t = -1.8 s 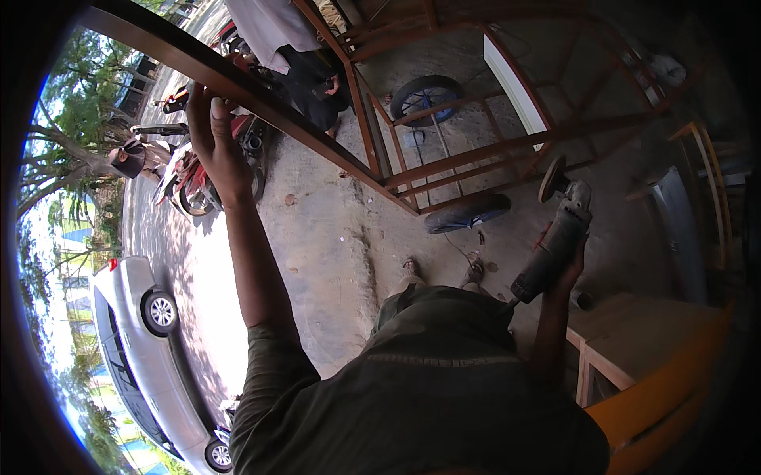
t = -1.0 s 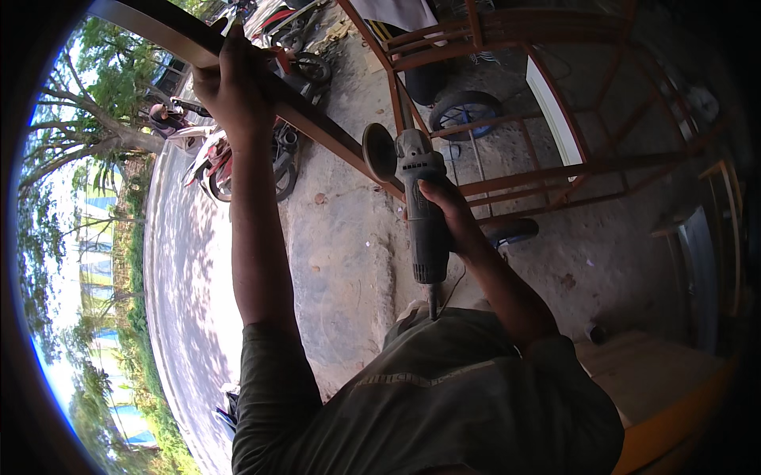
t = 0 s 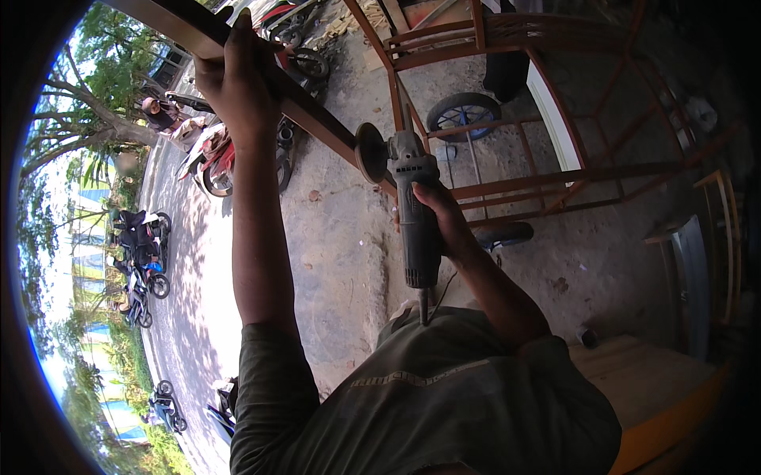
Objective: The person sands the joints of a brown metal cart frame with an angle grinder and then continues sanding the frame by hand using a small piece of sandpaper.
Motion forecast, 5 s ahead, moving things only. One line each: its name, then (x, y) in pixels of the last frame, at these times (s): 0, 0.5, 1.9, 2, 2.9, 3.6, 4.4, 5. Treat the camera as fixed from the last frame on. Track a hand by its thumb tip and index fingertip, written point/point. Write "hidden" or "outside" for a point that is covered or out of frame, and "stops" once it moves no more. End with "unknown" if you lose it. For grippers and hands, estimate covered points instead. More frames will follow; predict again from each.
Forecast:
angle grinder: (415, 199) (416, 200) (516, 233) (496, 227) (426, 202) (455, 201) (422, 201) (418, 198)
left hand: (241, 22)/(245, 24) (244, 22)/(246, 26) (285, 76)/(285, 76) (249, 52)/(265, 51) (247, 23)/(262, 43) (248, 21)/(267, 27) (240, 24)/(253, 42) (243, 28)/(264, 32)
right hand: (419, 184)/(403, 185) (420, 182)/(402, 183) (534, 219)/(503, 224) (510, 211)/(483, 218) (427, 182)/(412, 199) (484, 181)/(439, 197) (434, 171)/(406, 190) (429, 172)/(403, 191)

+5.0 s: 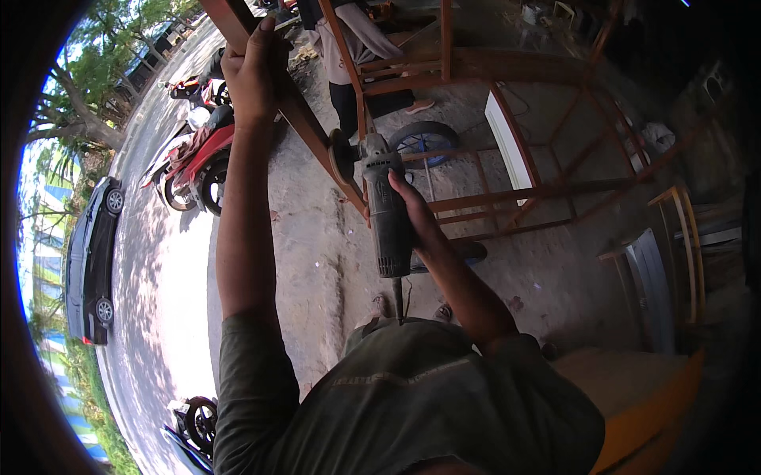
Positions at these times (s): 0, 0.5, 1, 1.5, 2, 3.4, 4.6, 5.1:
angle grinder: (384, 197) (388, 196) (406, 211) (488, 241) (526, 282) (331, 263) (263, 123) (287, 62)
left hand: (266, 24)/(278, 32) (268, 21)/(272, 41) (289, 52)/(282, 47) (338, 155)/(317, 144) (347, 161)/(336, 147) (255, 232)/(268, 250) (254, 127)/(263, 136) (278, 69)/(283, 75)
right hand: (395, 173)/(370, 191) (396, 169)/(375, 186) (416, 188)/(395, 204) (507, 231)/(479, 232) (549, 279)/(526, 269) (337, 243)/(333, 252) (262, 118)/(266, 126) (313, 87)/(315, 96)

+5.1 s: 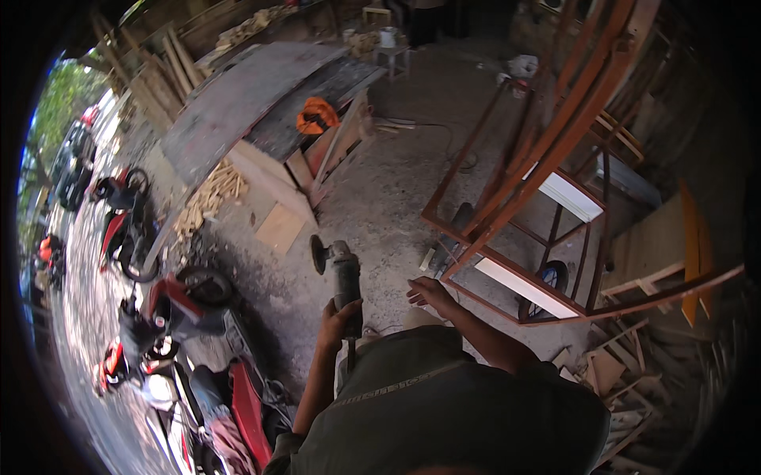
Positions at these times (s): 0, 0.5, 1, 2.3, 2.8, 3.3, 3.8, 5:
angle grinder: (345, 279) (326, 214) (345, 167) hidden hidden hidden (296, 119) (291, 116)
left hand: (361, 301)/(356, 301) (331, 234)/(329, 238) (344, 184)/(343, 189) (315, 134)/(318, 118) (327, 131)/(332, 119) (324, 134)/(326, 125) (295, 145)/(294, 142) (291, 140)/(280, 131)
right hand: (412, 281)/(410, 288) (531, 211)/(548, 206) (546, 170)/(553, 176) unknown

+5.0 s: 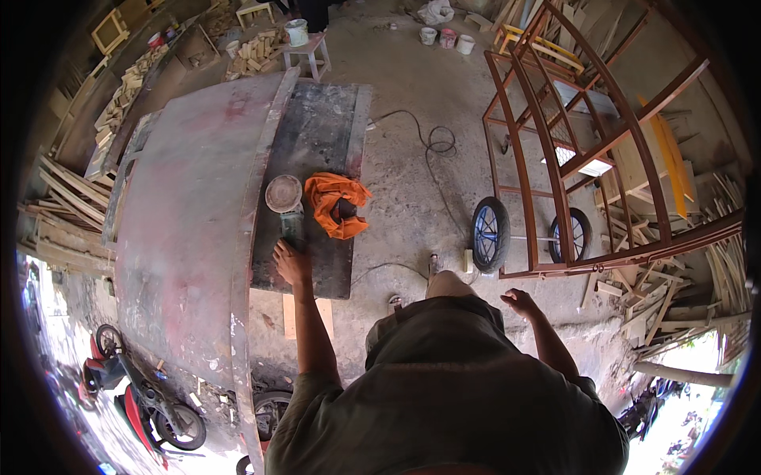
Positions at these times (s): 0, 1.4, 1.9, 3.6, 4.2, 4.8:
left hand: (307, 247)/(283, 243) (477, 171)/(464, 162) (366, 95)/(352, 95) (355, 116)/(333, 116) (356, 111)/(330, 111) (353, 118)/(325, 116)
right hand: (501, 298)/(506, 296) (484, 193)/(483, 197) (442, 114)/(444, 113) (283, 166)/(279, 171) (273, 231)/(272, 236) (258, 211)/(254, 217)

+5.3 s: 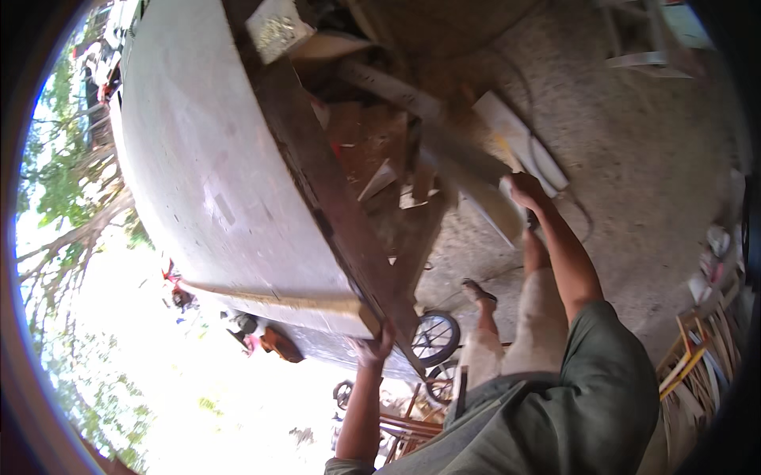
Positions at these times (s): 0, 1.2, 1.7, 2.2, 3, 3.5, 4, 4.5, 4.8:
large curled sandpaper sheet: (473, 178) (337, 393) (316, 382) (334, 373) (354, 384) (333, 377) (335, 388) (312, 373) (322, 357)
left hand: (388, 320)/(349, 313) outside (324, 448)/(316, 446) (309, 436)/(312, 427) (313, 447)/(322, 441) (310, 450)/(309, 443) (306, 459)/(312, 452) (297, 443)/(296, 432) (284, 443)/(271, 435)
right hand: (508, 188)/(506, 181) (354, 465)/(333, 449) (304, 424)/(294, 410) (320, 435)/(321, 426) (321, 450)/(319, 450) (319, 444)/(316, 439) (316, 460)/(314, 456) (322, 464)/(321, 469) outside/(284, 472)

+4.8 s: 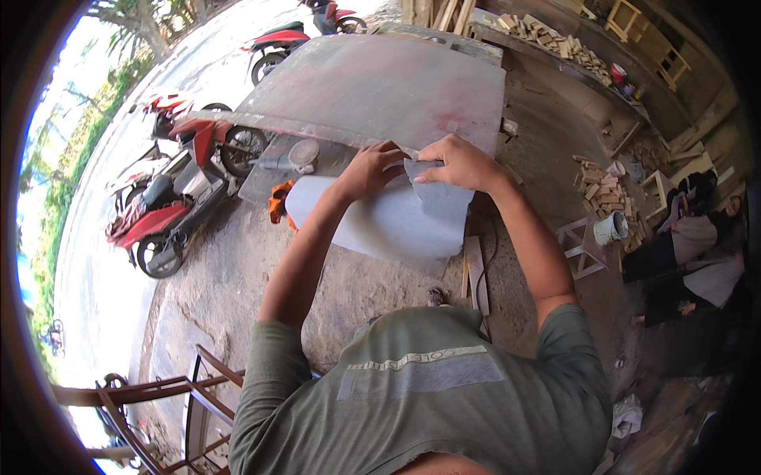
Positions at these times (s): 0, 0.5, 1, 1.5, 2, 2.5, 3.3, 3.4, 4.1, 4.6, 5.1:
large curled sandpaper sheet: (375, 217) (413, 184) (365, 99) (383, 112) (383, 112) hidden hidden hidden hidden hidden hidden
small piece of sandpaper: (430, 185) (522, 106) (519, 207) (407, 181) (180, 272) (146, 299) (125, 346) (118, 348) (109, 416) hidden hidden
left hand: (404, 173)/(405, 160) (438, 159)/(427, 147) (408, 104)/(398, 71) (358, 211)/(369, 214) (180, 285)/(184, 278) (147, 309)/(148, 305) (120, 351)/(125, 355) (114, 360)/(120, 371) (106, 415)/(110, 414) unknown
right hand: (421, 179)/(426, 164) (538, 91)/(535, 89) (533, 207)/(530, 204) (414, 178)/(409, 180) (257, 279)/(254, 271) (188, 276)/(196, 288) (125, 345)/(138, 354) (119, 348)/(130, 358) (110, 416)/(114, 420) unknown

